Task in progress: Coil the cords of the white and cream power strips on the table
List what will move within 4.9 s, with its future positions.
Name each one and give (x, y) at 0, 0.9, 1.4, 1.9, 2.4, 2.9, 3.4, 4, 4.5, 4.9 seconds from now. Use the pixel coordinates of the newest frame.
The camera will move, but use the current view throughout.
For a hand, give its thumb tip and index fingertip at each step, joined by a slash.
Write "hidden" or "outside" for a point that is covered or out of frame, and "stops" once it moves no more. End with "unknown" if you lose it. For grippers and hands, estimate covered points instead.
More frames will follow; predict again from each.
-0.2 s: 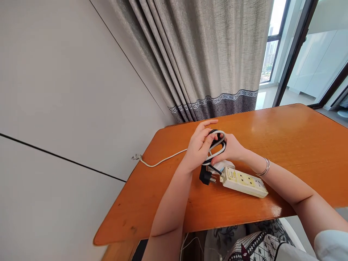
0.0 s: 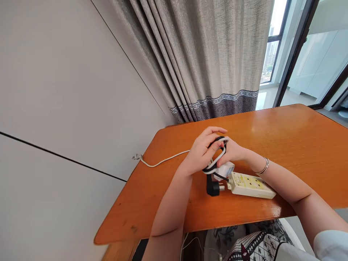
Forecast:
cream power strip with black cord: (252, 186) (248, 174) (249, 173) (251, 183) (253, 185) (244, 170) (236, 160) (189, 157) (174, 159) (163, 161)
white power strip with blue sockets and white cord: (224, 171) (236, 145) (238, 142) (232, 150) (237, 154) (236, 140) (240, 143) (197, 148) (185, 150) (176, 152)
left hand: (220, 140)/(222, 146) (207, 142)/(208, 134) (182, 155)/(181, 151) (193, 132)/(193, 132) (215, 134)/(212, 131) (240, 151)/(223, 126) (243, 155)/(230, 135) (199, 145)/(193, 140) unknown
right hand: (212, 169)/(211, 151) (243, 109)/(238, 121) (246, 107)/(237, 115) (228, 121)/(224, 132) (232, 116)/(230, 129) (259, 101)/(251, 115) (268, 101)/(257, 111) (224, 131)/(224, 131) (223, 136)/(224, 137) (222, 137)/(223, 138)

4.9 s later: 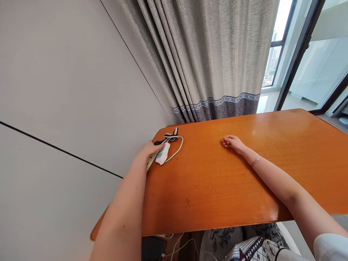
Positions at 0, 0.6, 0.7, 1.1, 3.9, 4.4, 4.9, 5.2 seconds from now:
cream power strip with black cord: (163, 160) (145, 162) stops
white power strip with blue sockets and white cord: (177, 151) (163, 153) stops
right hand: (222, 138)/(224, 139) (223, 139)/(223, 139) (224, 140)/(223, 138) (222, 147)/(220, 145) unknown

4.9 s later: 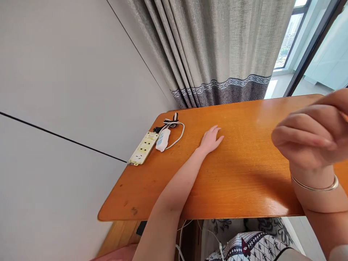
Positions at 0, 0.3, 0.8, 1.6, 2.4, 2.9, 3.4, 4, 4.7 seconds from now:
cream power strip with black cord: (144, 148) (144, 148) (146, 146) (188, 138) (185, 139) (185, 139) (184, 139) (193, 143) (198, 143)
white power strip with blue sockets and white cord: (163, 140) (163, 140) (162, 142) (212, 148) (208, 154) (207, 156) stops
left hand: (221, 136)/(220, 129) (185, 123)/(180, 120) (175, 119)/(176, 118) (222, 128)/(216, 115) (217, 134)/(218, 114) (216, 136)/(222, 120) (216, 140)/(225, 125) (221, 141)/(222, 122) (222, 132)/(219, 122)
right hand: outside/(346, 124) (257, 93)/(267, 108) (229, 116)/(234, 123) (227, 122)/(228, 114) (223, 132)/(217, 118) (223, 132)/(215, 121) (220, 133)/(218, 130) (221, 130)/(223, 134) (224, 127)/(223, 126)

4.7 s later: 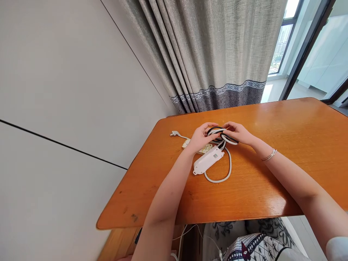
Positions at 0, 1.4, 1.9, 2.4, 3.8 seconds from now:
cream power strip with black cord: (198, 146) (194, 146) (190, 145) (189, 146) (204, 137)
white power strip with blue sockets and white cord: (208, 160) (211, 167) (213, 161) (217, 165) (215, 178)
left hand: (221, 136)/(218, 126) (230, 153)/(231, 144) (219, 139)/(218, 140) (216, 138)/(215, 147) (145, 98)/(158, 108)
right hand: (222, 131)/(221, 130) (272, 86)/(261, 86) (303, 86)/(292, 88) (266, 109)/(270, 108) (246, 141)/(244, 137)

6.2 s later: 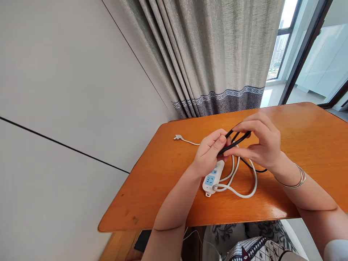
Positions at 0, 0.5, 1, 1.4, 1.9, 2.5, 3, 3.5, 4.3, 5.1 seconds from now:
cream power strip with black cord: (218, 159) (214, 162) (211, 161) (205, 153) (211, 155) (209, 155) (195, 154) (209, 170) (213, 162) (212, 163)
left hand: (227, 134)/(225, 146) (223, 132)/(214, 150) (160, 108)/(173, 133) (161, 108)/(172, 132) (162, 112)/(177, 135) (171, 122)/(192, 133) (189, 120)/(195, 127) (220, 142)/(220, 160) (161, 111)/(178, 137) (198, 143)/(205, 152)
right hand: (224, 148)/(227, 134) (233, 129)/(226, 126) (224, 144)/(219, 145) (257, 105)/(251, 101) (236, 131)/(227, 122) (222, 162)/(210, 142) (229, 151)/(227, 147) (238, 148)/(229, 140) (214, 151)/(211, 152) (212, 140)/(210, 146)

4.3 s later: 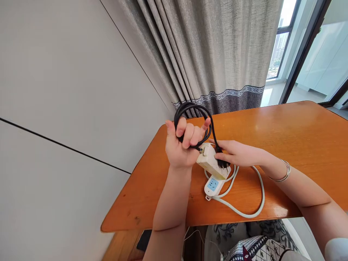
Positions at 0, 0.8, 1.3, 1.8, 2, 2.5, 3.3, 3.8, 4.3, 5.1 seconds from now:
cream power strip with black cord: (213, 162) (213, 163) (211, 162) (213, 161) (210, 161) (208, 160) (213, 155) (212, 155) (214, 154) (213, 148)
left hand: (161, 112)/(178, 138) (198, 143)/(205, 152) (201, 138)/(207, 150) (190, 117)/(194, 135) (194, 117)/(196, 130) (190, 108)/(210, 114) (209, 123)/(211, 115) (219, 132)/(215, 117) (216, 123)/(220, 126) (199, 114)/(200, 116)
right hand: (215, 150)/(211, 152) (212, 140)/(210, 146) (212, 137)/(219, 149) (225, 124)/(223, 131) (221, 120)/(225, 132) (225, 117)/(229, 129) (229, 118)/(230, 128) (228, 124)/(231, 133) (228, 122)/(230, 131) (212, 145)/(208, 133)

